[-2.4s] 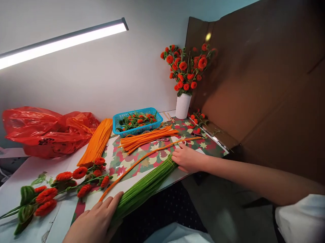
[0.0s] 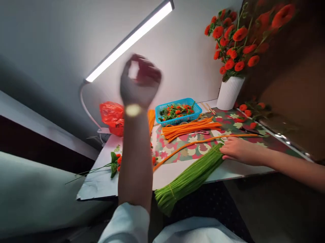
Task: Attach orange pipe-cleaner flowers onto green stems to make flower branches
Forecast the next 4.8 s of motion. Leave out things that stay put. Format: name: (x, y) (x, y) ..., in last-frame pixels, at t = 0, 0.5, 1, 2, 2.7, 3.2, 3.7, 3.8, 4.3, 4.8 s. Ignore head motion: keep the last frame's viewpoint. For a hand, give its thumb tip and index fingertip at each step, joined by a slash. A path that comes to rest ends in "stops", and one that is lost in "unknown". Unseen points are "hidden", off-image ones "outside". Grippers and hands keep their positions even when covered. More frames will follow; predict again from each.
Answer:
large bundle of green pipe cleaners: (192, 178) (195, 177) (189, 178) (188, 178) (190, 174) (186, 176) (184, 178) (185, 179) (183, 180) (183, 182)
right hand: (221, 157)/(228, 157) (224, 155)/(229, 158) (219, 154)/(226, 155) (221, 148)/(230, 154) (222, 144)/(235, 150) (217, 149)/(221, 153) (214, 153)/(216, 152) (213, 154)/(217, 155) (225, 154)/(223, 148) (226, 159)/(223, 153)

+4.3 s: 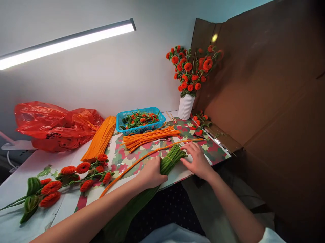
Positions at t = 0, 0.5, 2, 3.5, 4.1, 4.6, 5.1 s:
large bundle of green pipe cleaners: (142, 194) (141, 196) (120, 211) (131, 190) (135, 186) (133, 190) (120, 194)
small bunch of green pipe cleaners: hidden hidden hidden (143, 192) (147, 182) (148, 181) (148, 168)
left hand: (165, 177)/(163, 167) (159, 182)/(160, 167) (143, 188)/(156, 182) (152, 171)/(153, 164) (152, 167)/(156, 162) (153, 170)/(156, 164) (147, 169)/(146, 164)
right hand: (181, 158)/(179, 154) (180, 163)/(178, 158) (171, 169)/(171, 173) (164, 172)/(169, 167) (163, 163)/(167, 160) (166, 156)/(171, 156) (180, 131)/(185, 134)

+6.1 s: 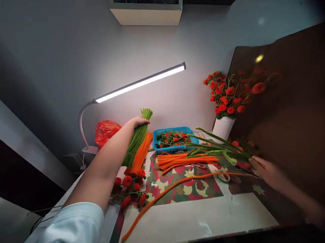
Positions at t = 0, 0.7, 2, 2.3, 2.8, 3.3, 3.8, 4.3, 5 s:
small bunch of green pipe cleaners: (218, 148) (182, 148) (183, 158) (183, 158) (183, 158) (183, 158) (183, 158) (183, 158) (180, 155)
long orange pipe cleaner: (180, 181) (180, 181) (180, 181) (180, 181) (180, 181) (177, 181) (188, 175) (202, 175) (200, 175)
left hand: (152, 125)/(147, 124) (151, 121)/(153, 120) (135, 130)/(133, 130) (137, 130)/(133, 131) (169, 140)/(170, 143) (168, 191)/(172, 191) (177, 187)/(176, 187) (190, 177)/(190, 180) (190, 177)/(191, 178)
right hand: (250, 159)/(250, 166) (209, 150)/(213, 157) (159, 226)/(142, 211) (156, 222)/(144, 199) outside (186, 177)/(180, 177) (195, 146)/(193, 148) (194, 140)/(188, 137) (188, 152)/(184, 149)

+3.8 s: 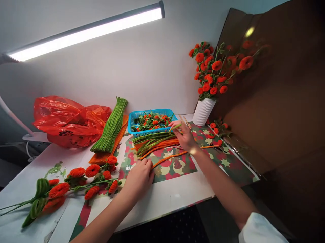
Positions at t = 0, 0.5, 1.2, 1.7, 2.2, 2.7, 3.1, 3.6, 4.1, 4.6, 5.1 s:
long orange pipe cleaner: (164, 159) (176, 156) (175, 156) (169, 150) (153, 134) (160, 158) (171, 172) (235, 122) (212, 148) (205, 149) (204, 148)
thin wooden stick: (187, 123) (187, 123) (187, 123) (186, 122) (241, 91) (199, 112) (225, 75) (148, 128) (150, 140) (149, 153) (146, 147)
left hand: (153, 170)/(153, 171) (167, 159)/(167, 162) (168, 159)/(168, 161) (161, 154)/(164, 155) (154, 137)/(155, 138) (170, 153)/(168, 156) (178, 176)/(177, 175) (140, 133)/(149, 125) (150, 142)/(151, 141) (153, 149)/(152, 144) (160, 155)/(159, 153)
right hand: (173, 128)/(171, 131) (173, 122)/(167, 120) (166, 135)/(162, 132) (187, 124)/(189, 123) (243, 108)/(232, 119) (199, 132)/(195, 137) (218, 91)/(212, 105) (171, 119)/(173, 125) (162, 146)/(158, 131) (159, 157)/(155, 140) (163, 151)/(159, 154)

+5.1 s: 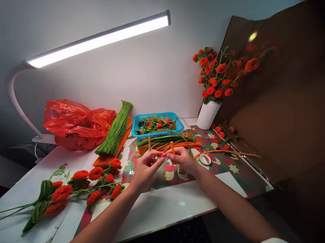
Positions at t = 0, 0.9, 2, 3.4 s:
long orange pipe cleaner: (211, 152) (208, 149) (208, 144) (206, 152)
thin wooden stick: (150, 150) (152, 149) (151, 147) (172, 145)
left hand: (164, 159)/(163, 156) (157, 160)/(159, 161) (158, 164)/(158, 164) (160, 156)/(161, 159)
right hand: (167, 155)/(163, 158) (164, 158)/(160, 162) (161, 156)/(159, 153) (160, 157)/(157, 156)

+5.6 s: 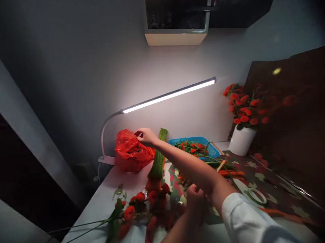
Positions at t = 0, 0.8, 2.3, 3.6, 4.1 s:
long orange pipe cleaner: (269, 211) (300, 207) (280, 195) (284, 184) (303, 213)
thin wooden stick: (217, 170) (209, 167) (205, 168) hidden (211, 166)
left hand: (195, 173)/(196, 171) (200, 175)/(199, 175) (199, 177)/(193, 173) (219, 194)/(216, 202) (208, 181)/(200, 179)
right hand: (138, 136)/(135, 136) (207, 179)/(203, 180) (205, 182)/(199, 181) (210, 187)/(213, 189) (211, 183)/(208, 185)

